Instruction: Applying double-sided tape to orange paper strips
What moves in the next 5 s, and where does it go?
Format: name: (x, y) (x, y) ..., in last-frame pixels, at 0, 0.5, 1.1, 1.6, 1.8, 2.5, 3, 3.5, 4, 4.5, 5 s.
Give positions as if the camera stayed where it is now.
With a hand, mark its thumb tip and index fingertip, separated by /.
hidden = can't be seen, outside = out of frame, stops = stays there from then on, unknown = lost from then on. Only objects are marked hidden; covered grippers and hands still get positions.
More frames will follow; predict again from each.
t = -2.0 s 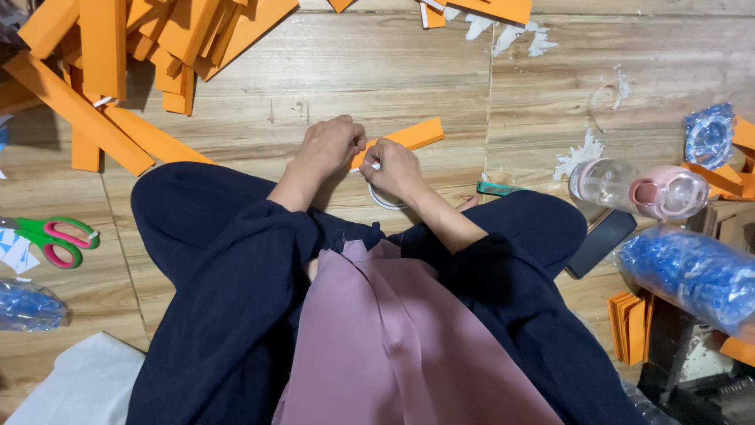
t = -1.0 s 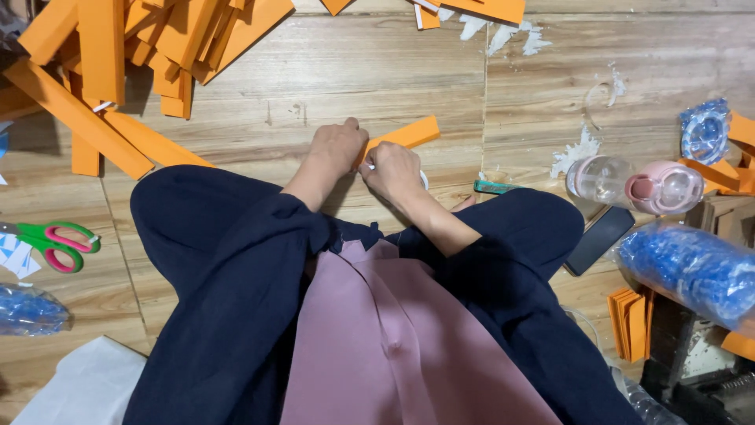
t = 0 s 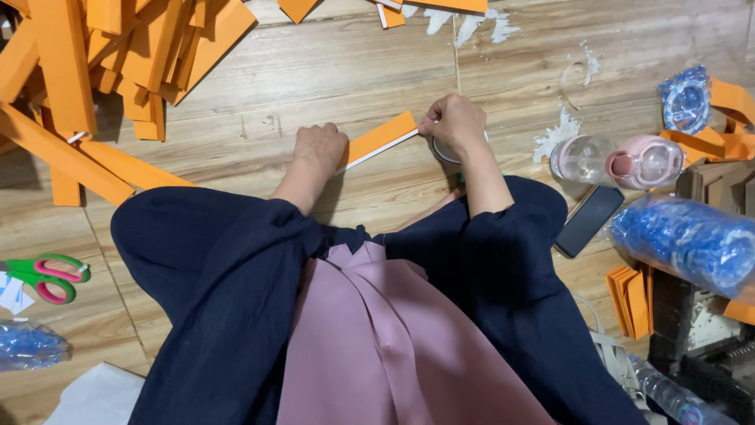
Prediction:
white double-sided tape roll: (449, 143) (447, 144) (447, 144) (448, 147) (444, 122) (485, 130) (430, 175) (419, 150) (418, 147) (418, 157) (414, 159)
orange paper strip: (370, 143) (371, 142) (370, 141) (349, 143) (347, 143) (349, 141) (320, 142) hidden hidden hidden hidden
orange paper strip: hidden hidden hidden hidden hidden hidden hidden hidden outside (318, 109) (320, 109)
left hand: (328, 147)/(336, 145) (328, 145)/(336, 143) (337, 143)/(336, 143) (406, 186)/(398, 138) (405, 183)/(394, 138) (402, 180)/(397, 134) (347, 153)/(339, 151) outside (184, 36)/(179, 42) (303, 135)/(283, 106) (299, 133)/(288, 114)
right hand: (424, 131)/(427, 125) (422, 129)/(425, 124) (420, 125)/(424, 125) (398, 135)/(408, 134) (394, 141)/(396, 128) (439, 102)/(443, 99) (400, 126)/(424, 91) (392, 123)/(406, 84) (398, 125)/(403, 95) (395, 131)/(401, 105) (388, 133)/(389, 101)

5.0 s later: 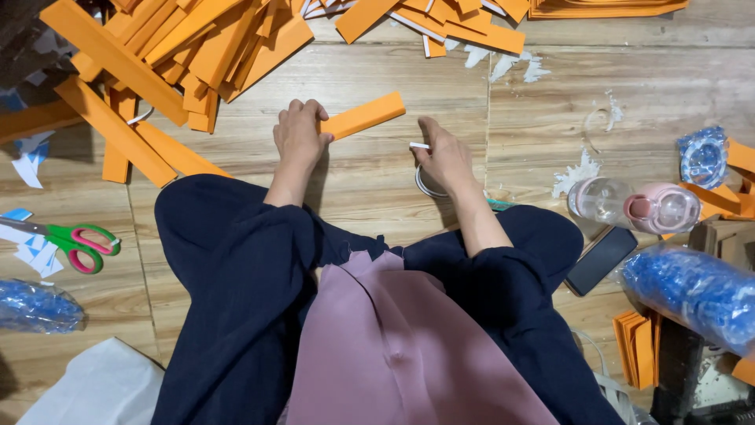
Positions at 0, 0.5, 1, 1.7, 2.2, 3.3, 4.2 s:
white double-sided tape roll: (435, 177) (449, 169) (465, 166) stops
left hand: (332, 139)/(325, 121) (364, 159)/(368, 123) (374, 160)/(379, 130) (381, 138)/(371, 138) (375, 134)/(371, 126) (388, 136)/(378, 133) (371, 122)/(374, 125)
right hand: (416, 148)/(421, 119) (427, 148)/(445, 117) (386, 138)/(390, 135) (384, 137)/(391, 135) (390, 134)/(389, 127) (395, 133)/(404, 133) (400, 136)/(410, 129)

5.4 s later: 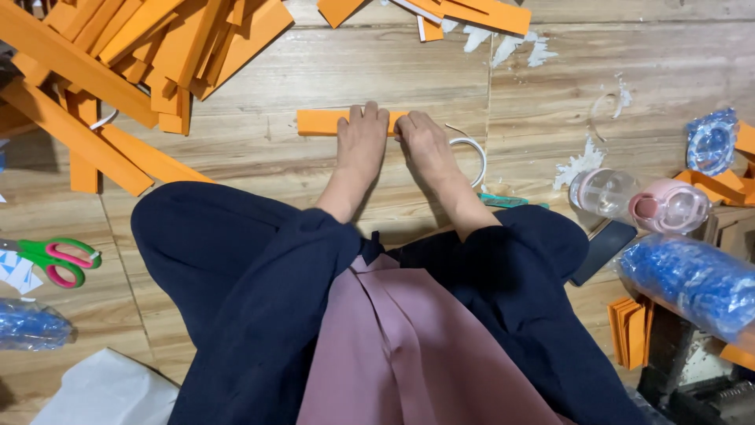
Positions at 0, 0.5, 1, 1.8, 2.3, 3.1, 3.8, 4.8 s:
orange paper strip: (352, 122) (352, 125) (352, 128) (358, 123) (354, 131) (364, 131) (366, 132) (370, 133)
left hand: (382, 131)/(381, 123) (391, 134)/(379, 124) (386, 137)/(374, 124) (379, 135)/(359, 114) (331, 146)/(318, 139) (361, 145)/(352, 140) (363, 147)/(344, 133) (362, 150)/(351, 144)
right hand: (392, 135)/(401, 134) (398, 134)/(404, 132) (407, 139)/(409, 123) (433, 137)/(419, 121) (386, 177)/(383, 139) (372, 162)/(374, 141) (384, 144)/(394, 128) (428, 133)/(430, 123)

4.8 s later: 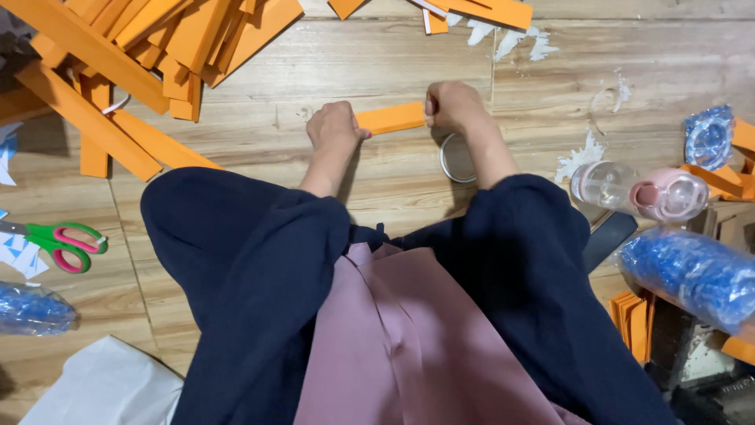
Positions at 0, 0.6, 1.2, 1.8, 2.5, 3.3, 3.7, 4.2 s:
orange paper strip: (374, 120) (366, 127) (368, 132) (363, 123) (287, 101) stops
orange paper strip: hidden hidden hidden (371, 134) (379, 137) (371, 133) (289, 72) (275, 77)
orange paper strip: hidden hidden hidden hidden hidden (371, 157) (357, 156) (359, 146)
left hand: (365, 138)/(355, 132) (314, 143)/(311, 133) (346, 149)/(341, 129) (339, 132)/(329, 131) (363, 158)/(357, 153) (358, 151)/(349, 148) (261, 100)/(255, 89) (365, 157)/(361, 157)
right hand: (430, 123)/(432, 113) (426, 151)/(424, 146) (395, 157)/(388, 133) (385, 154)/(384, 134) (388, 150)/(393, 143) (382, 153)/(391, 141) (383, 149)/(392, 143) (416, 127)/(412, 129)

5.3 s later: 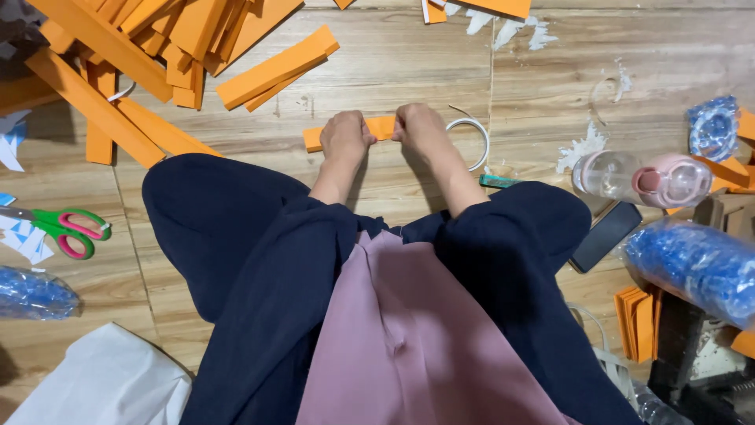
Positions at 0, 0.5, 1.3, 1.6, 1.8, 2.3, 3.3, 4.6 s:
white double-sided tape roll: (466, 144) (466, 144) (466, 144) (466, 144) (466, 144) (466, 144) (466, 144) (451, 156)
orange paper strip: (356, 132) (356, 129) (354, 129) (355, 129) (354, 130) (356, 129) (357, 121) (371, 115)
left hand: (373, 141)/(365, 139) (370, 137)/(359, 126) (364, 133)/(360, 124) (368, 138)/(356, 124) (367, 139)/(352, 124) (344, 141)/(326, 125) (370, 170)/(373, 132) (333, 147)/(327, 120)
right hand: (396, 136)/(402, 134) (399, 130)/(404, 129) (396, 135)/(401, 134) (403, 135)/(408, 133) (418, 130)/(419, 127) (384, 165)/(379, 138) (385, 162)/(379, 134) (462, 133)/(469, 133)

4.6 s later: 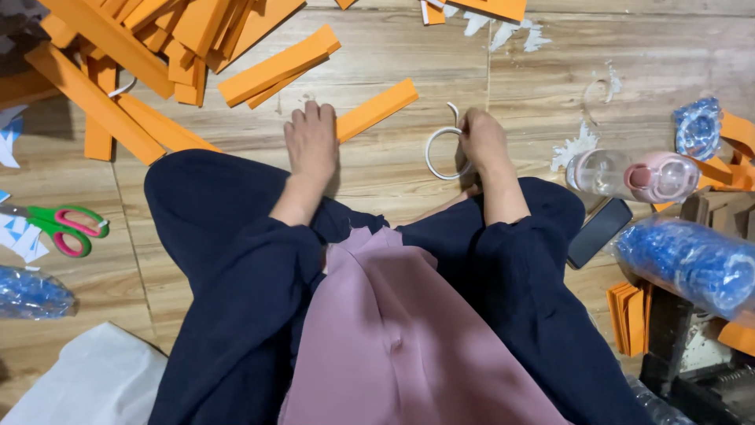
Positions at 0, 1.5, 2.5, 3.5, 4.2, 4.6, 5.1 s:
white double-sided tape roll: (449, 153) (372, 167) (378, 165) (390, 159) (446, 138) (455, 138) (459, 137)
orange paper strip: (372, 112) (386, 120) stops
left hand: (334, 144)/(328, 117) (339, 135)/(343, 139) (335, 132)/(345, 136) (345, 143)/(345, 128) (344, 142)/(342, 118) stops
right hand: (460, 130)/(467, 131) (354, 146)/(356, 141) (363, 140)/(364, 138) (366, 141)/(371, 136) (421, 122)/(427, 118) (433, 120)/(437, 116) (439, 117)/(445, 112)

